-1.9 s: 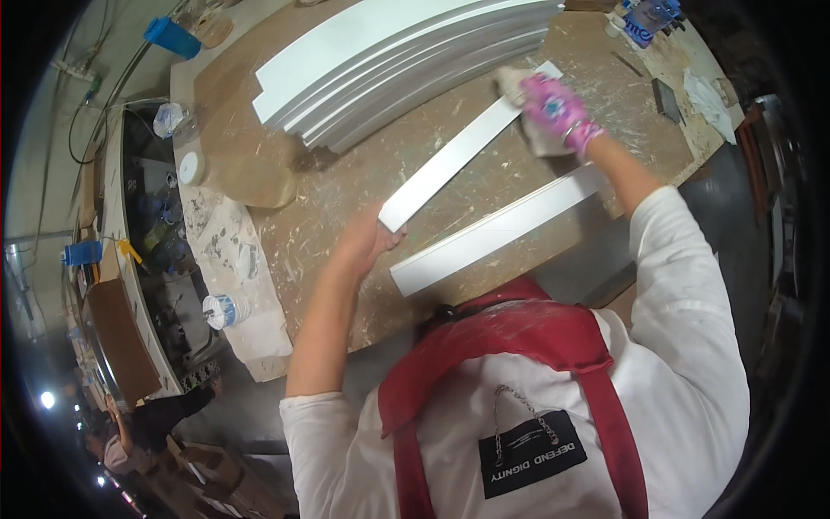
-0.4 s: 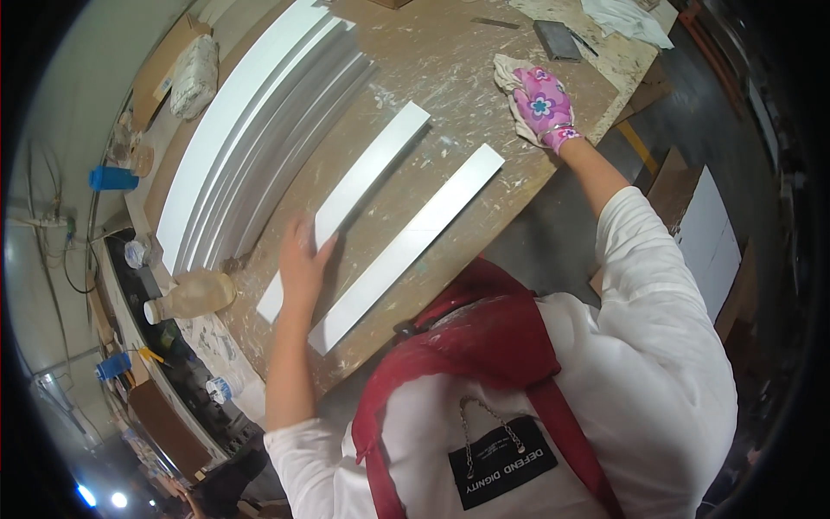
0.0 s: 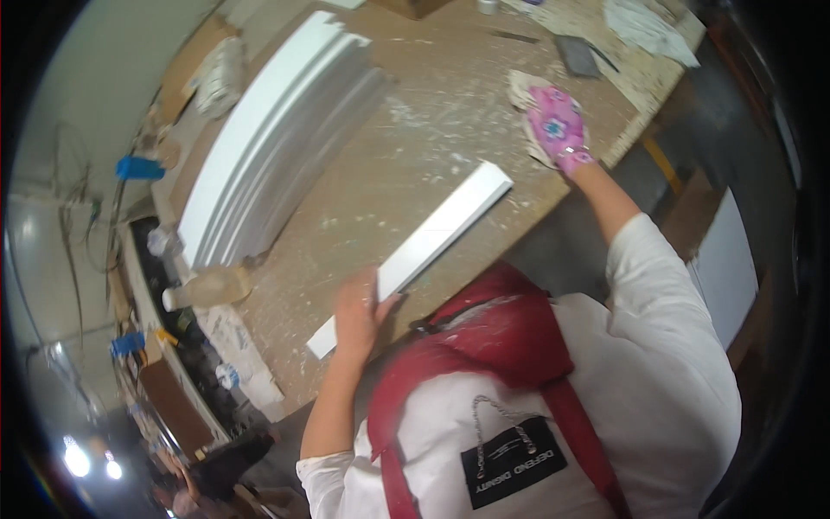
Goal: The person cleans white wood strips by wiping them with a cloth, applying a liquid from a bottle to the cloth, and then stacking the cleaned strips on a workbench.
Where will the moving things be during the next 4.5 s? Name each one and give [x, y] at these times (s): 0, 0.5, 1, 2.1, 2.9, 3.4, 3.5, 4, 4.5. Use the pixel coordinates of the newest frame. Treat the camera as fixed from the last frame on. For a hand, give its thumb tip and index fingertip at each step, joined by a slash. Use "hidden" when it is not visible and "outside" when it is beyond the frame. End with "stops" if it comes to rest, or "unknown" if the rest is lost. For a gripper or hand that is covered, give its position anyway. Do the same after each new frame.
beige wiping cloth: [527, 106] [537, 110] [535, 113] [411, 133] [498, 74] [377, 155] [450, 86] [508, 75] [503, 72]
white wood strip: hidden hidden [255, 143] [361, 211] [363, 202] [368, 202] [381, 194] [390, 214] [396, 215]
left hand: [394, 297]/[375, 269] [242, 238]/[201, 213] [216, 287]/[193, 270] [334, 284]/[286, 255] [322, 268]/[278, 237] [314, 256]/[334, 256] [311, 250]/[331, 253] [295, 291]/[303, 291] [362, 265]/[350, 237]
right hand: [534, 112]/[534, 91] [540, 112]/[541, 90] [537, 112]/[541, 91] [409, 126]/[416, 125] [487, 67]/[477, 52] [384, 154]/[374, 140] [450, 82]/[447, 72] [508, 73]/[509, 54] [504, 71]/[505, 53]

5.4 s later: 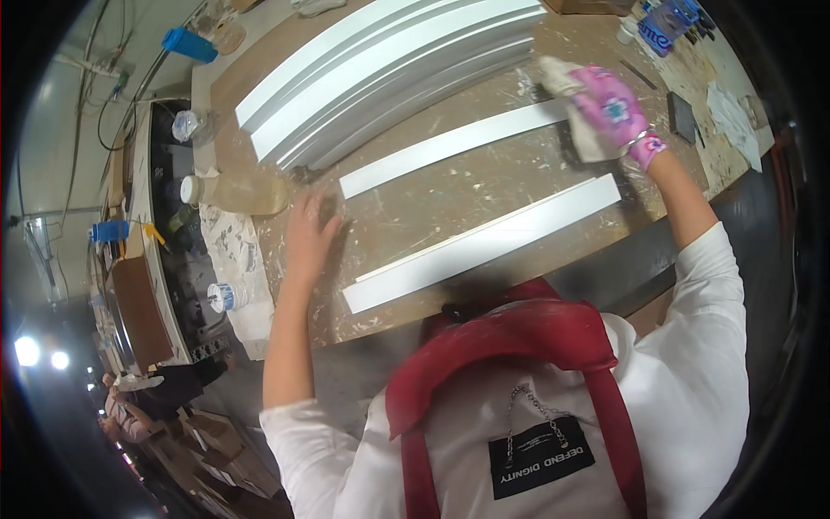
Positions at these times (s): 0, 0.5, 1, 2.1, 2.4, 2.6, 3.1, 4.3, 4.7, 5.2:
beige wiping cloth: [577, 110] [540, 102] [359, 193] [393, 171] [370, 182] [368, 207] [421, 222] [455, 161] [408, 176] [385, 194]
white wood strip: [456, 141] [454, 145] [464, 153] [466, 149] [466, 149] [466, 149] [466, 149] [466, 149] [470, 161] [468, 162]
white-capped bottle of yellowish liquid: [237, 192] [237, 192] [237, 192] [238, 184] [300, 210] [314, 206] [356, 196] [237, 177] stops
left hand: [343, 221]/[329, 193] [358, 205]/[342, 185] [366, 226]/[349, 199] [264, 186]/[238, 178] [309, 225]/[282, 199] [325, 225]/[306, 184] [317, 216]/[326, 176] [272, 193]/[240, 181] [377, 228]/[345, 186] [376, 226]/[343, 182]
right hand: [575, 101]/[569, 78] [536, 110]/[538, 99] [402, 194]/[376, 180] [400, 143]/[390, 131] [365, 207]/[354, 191] [369, 184]/[374, 137] [422, 221]/[416, 176] [449, 154]/[450, 128] [408, 200]/[399, 191] [401, 205]/[396, 195]

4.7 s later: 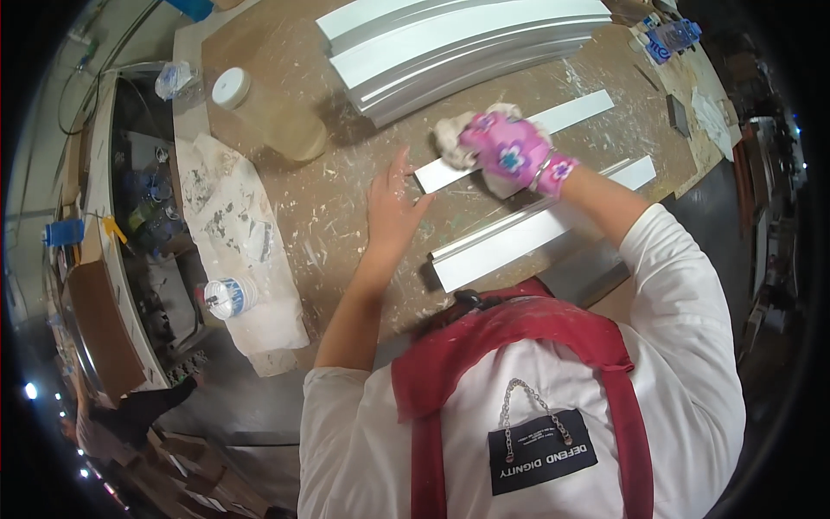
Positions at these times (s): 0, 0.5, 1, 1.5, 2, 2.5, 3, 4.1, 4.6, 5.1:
beige wiping cloth: [472, 143] [444, 161] [460, 143] [629, 96] [431, 150] [570, 84] [616, 104] [621, 102] [615, 101] [641, 109]
white wood strip: [516, 136] [515, 137] [515, 132] [510, 138] [510, 126] [486, 138] [487, 121] [555, 196] stops
left hand: [430, 200]/[399, 149] [430, 197]/[401, 144] [419, 201]/[386, 153] [413, 202]/[388, 157] [399, 182]/[421, 192] [378, 191]/[393, 209] [453, 165]/[441, 133] [527, 256]/[521, 200] [577, 215]/[575, 177] [258, 238]/[235, 225]
right hand: [472, 168]/[459, 159] [464, 173]/[455, 163] [483, 159]/[475, 157] [633, 84]/[625, 66] [468, 167]/[451, 154] [579, 106]/[566, 84] [623, 107]/[623, 92] [630, 106]/[626, 99] [623, 106]/[622, 88] [626, 85]/[625, 61]

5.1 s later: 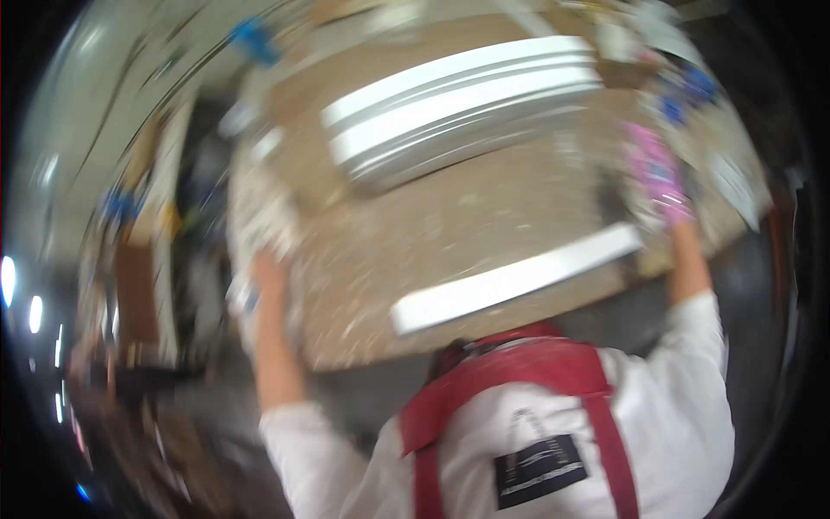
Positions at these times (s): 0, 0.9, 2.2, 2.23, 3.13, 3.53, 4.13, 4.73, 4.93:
beige wiping cloth: [638, 175] [647, 179] [647, 179] [647, 179] [647, 179] [641, 183] [606, 230] [633, 146] [643, 157]
white wood strip: [519, 279] [519, 279] [546, 267] [546, 267] [526, 282] [526, 282] [509, 285] [520, 278] [529, 274]
small white putty scraper: hidden [587, 228] [653, 214] [654, 213] [568, 192] [296, 255] stops
left hand: [284, 265]/[267, 251] [528, 239]/[532, 197] [536, 287]/[540, 249] [536, 287]/[540, 249] [542, 212]/[540, 177] [295, 268]/[281, 259] [537, 300]/[529, 259] [535, 289]/[529, 254] [535, 293]/[530, 257]
right hand: [619, 151]/[620, 125] [602, 266]/[609, 231] [646, 226]/[642, 198] [647, 226]/[642, 198] [575, 207]/[559, 147] [642, 170]/[644, 145] [638, 218]/[623, 199] [656, 157]/[652, 152] [659, 165]/[656, 161]

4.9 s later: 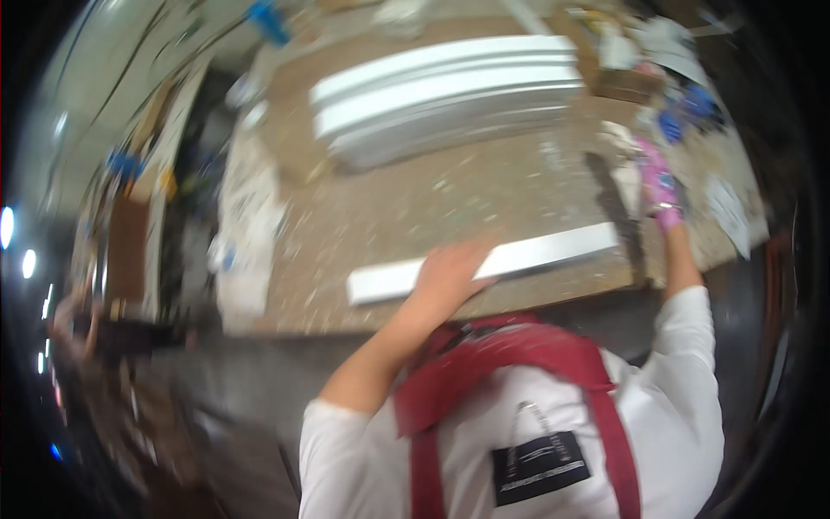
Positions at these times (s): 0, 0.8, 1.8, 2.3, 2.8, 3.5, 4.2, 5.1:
beige wiping cloth: [625, 166] [637, 346] [649, 165] [437, 152] [485, 170] [493, 174] [433, 149] [614, 160]
white wood strip: hidden hidden [481, 180] [463, 195] [473, 183] [448, 189] [442, 195] [465, 185]
left hand: [489, 281]/[487, 245] [507, 115]/[512, 86] [451, 198]/[445, 173] [385, 222]/[386, 198] [420, 201]/[421, 177] [397, 219]/[390, 193] [378, 210]/[383, 228] [348, 202]/[353, 223]
right hand: [642, 175]/[639, 171] [645, 319]/[645, 317] [665, 157]/[667, 144] [478, 169]/[445, 144] [505, 165]/[478, 157] [523, 189]/[496, 182] [469, 161]/[450, 149] [617, 186]/[614, 162]

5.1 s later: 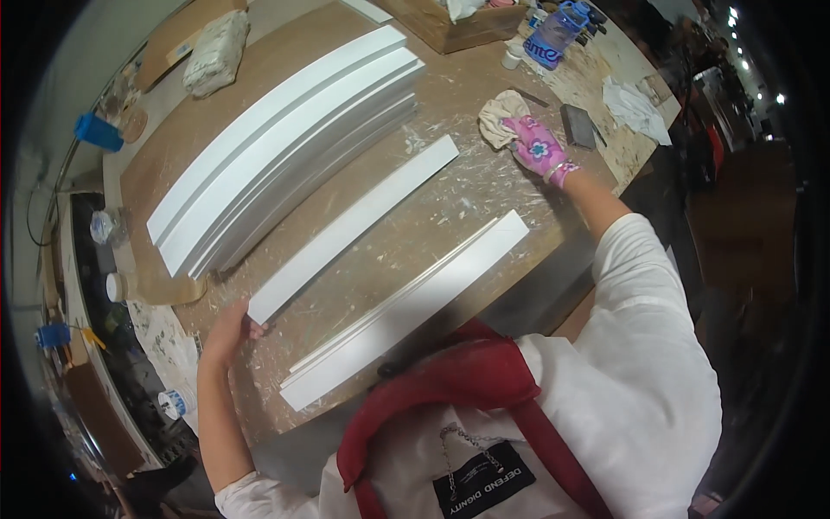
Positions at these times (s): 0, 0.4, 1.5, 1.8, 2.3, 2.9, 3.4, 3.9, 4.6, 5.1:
beige wiping cloth: [503, 119] [503, 120] [549, 148] [549, 148] [549, 148] [511, 129] [539, 106] [418, 173] [470, 136] [276, 252]
white wood strip: [348, 227] [378, 227] [404, 310] [407, 304] [424, 294] stops
white wood strip: hidden hidden hidden hidden hidden [262, 110] [375, 193] [354, 223] [358, 217] [341, 235]
left hand: [245, 297]/[260, 313] [318, 284]/[304, 255] [368, 354]/[336, 332] [373, 352]/[332, 328] [256, 283]/[215, 243] [178, 216]/[167, 190] [283, 272]/[270, 240] [276, 297]/[260, 274] [280, 294]/[266, 271] [268, 289]/[283, 291]
right hand: [515, 143]/[503, 119] [511, 142]/[501, 121] [464, 258]/[456, 222] [461, 259]/[456, 220] [465, 202]/[458, 145] [492, 137]/[501, 108] [517, 98]/[523, 78] [448, 178]/[421, 152] [475, 151]/[465, 146] [337, 249]/[287, 235]

